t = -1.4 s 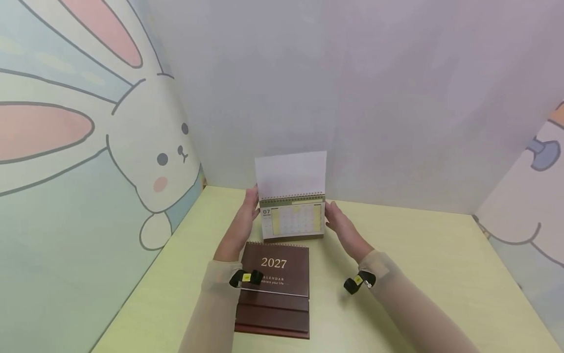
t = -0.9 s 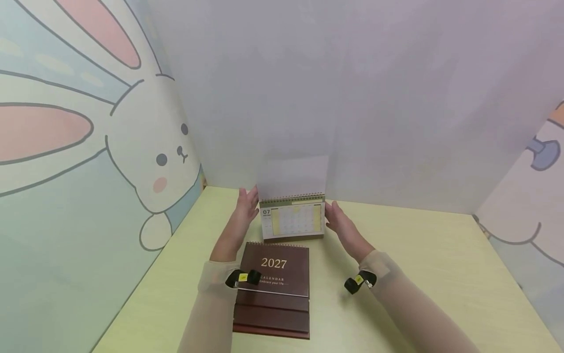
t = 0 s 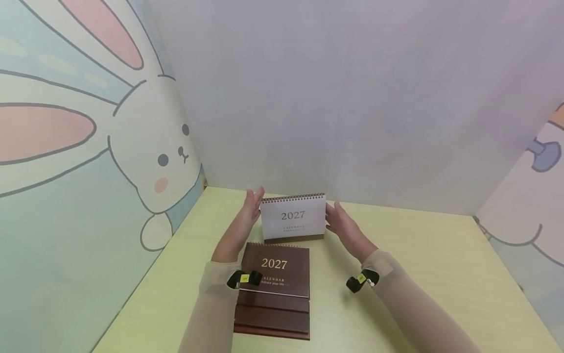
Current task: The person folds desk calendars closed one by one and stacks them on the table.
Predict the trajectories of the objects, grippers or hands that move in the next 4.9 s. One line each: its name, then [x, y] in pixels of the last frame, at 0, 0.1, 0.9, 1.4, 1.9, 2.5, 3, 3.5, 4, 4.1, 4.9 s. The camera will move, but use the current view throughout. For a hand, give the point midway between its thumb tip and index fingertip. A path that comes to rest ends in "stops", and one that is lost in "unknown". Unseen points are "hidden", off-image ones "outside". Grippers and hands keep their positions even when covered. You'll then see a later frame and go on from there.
white 2027 desk calendar: [293, 219] [293, 219] [294, 218] [295, 219] [296, 216] [294, 213] [293, 211] [293, 209] [293, 208] [293, 209] [319, 228]
left hand: [255, 188] [255, 188] [265, 209] [268, 211] [268, 209] [266, 206] [264, 201] [262, 199] [261, 199] [261, 198] [287, 206]
right hand: [330, 200] [329, 200] [321, 209] [320, 216] [322, 214] [322, 222] [323, 221] [324, 219] [326, 217] [327, 218] [354, 244]

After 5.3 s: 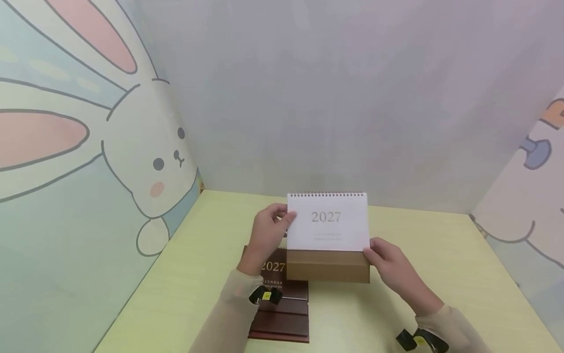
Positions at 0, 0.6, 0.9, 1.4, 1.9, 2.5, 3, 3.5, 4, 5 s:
white 2027 desk calendar: [328, 237] [340, 252] [345, 257] [345, 260] [347, 265] [350, 274] [350, 280] [351, 284] stops
left hand: [294, 213] [306, 224] [311, 228] [312, 230] [313, 235] [314, 247] [312, 260] [318, 263] [323, 258] [354, 270]
right hand: [364, 255] [378, 271] [385, 277] [388, 283] [392, 285] [394, 291] [392, 297] [390, 300] [389, 301] [380, 270]

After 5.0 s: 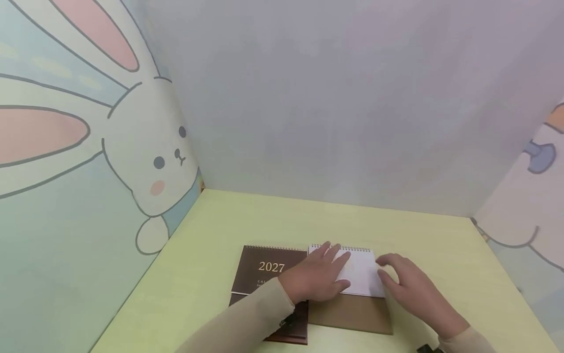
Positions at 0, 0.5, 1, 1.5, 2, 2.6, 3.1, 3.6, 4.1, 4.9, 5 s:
right hand: [380, 272] [355, 269] [346, 277] [346, 281] stops

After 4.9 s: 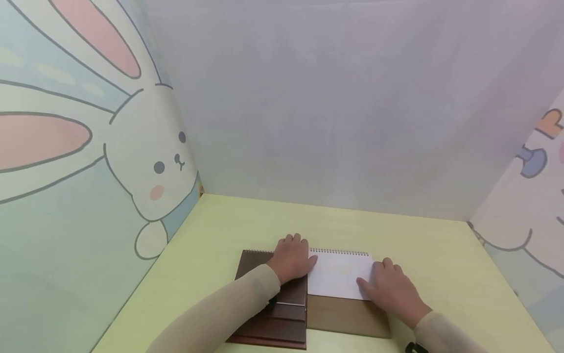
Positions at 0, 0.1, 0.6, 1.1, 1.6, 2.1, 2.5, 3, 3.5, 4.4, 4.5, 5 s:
white 2027 desk calendar: [345, 290] [345, 291] [344, 291] [344, 290] [346, 288] [350, 282] [355, 275] [353, 272] [337, 274] [310, 285] [307, 287] [291, 293]
left hand: [309, 259] [309, 259] [310, 261] [312, 266] [311, 266] [315, 259] [319, 251] [318, 245] [303, 248] [278, 258] [275, 262] [264, 270]
right hand: [373, 282] [374, 284] [374, 285] [373, 284] [375, 280] [382, 271] [389, 264] [390, 258] [372, 263] [344, 280] [341, 282] [322, 287]

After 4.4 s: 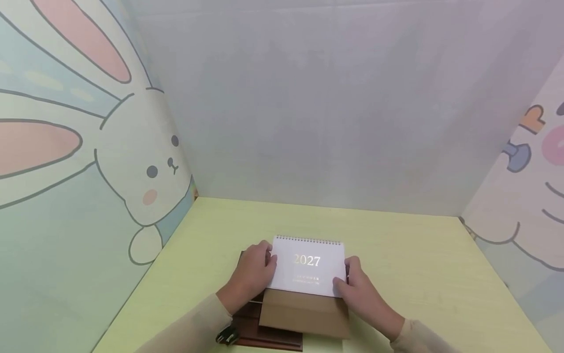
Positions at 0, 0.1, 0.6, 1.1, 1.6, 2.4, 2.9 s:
white 2027 desk calendar: [306, 284] [303, 286] [287, 293] [275, 293] [269, 294] [267, 296] hidden
dark brown 2027 desk calendar: [260, 299] [260, 299] [260, 299] [260, 299] [260, 299] [262, 345] hidden
left hand: [273, 259] [271, 262] [260, 271] [251, 273] [247, 277] [247, 277] unknown
right hand: [339, 278] [336, 280] [318, 286] [306, 289] [299, 291] [296, 296] unknown

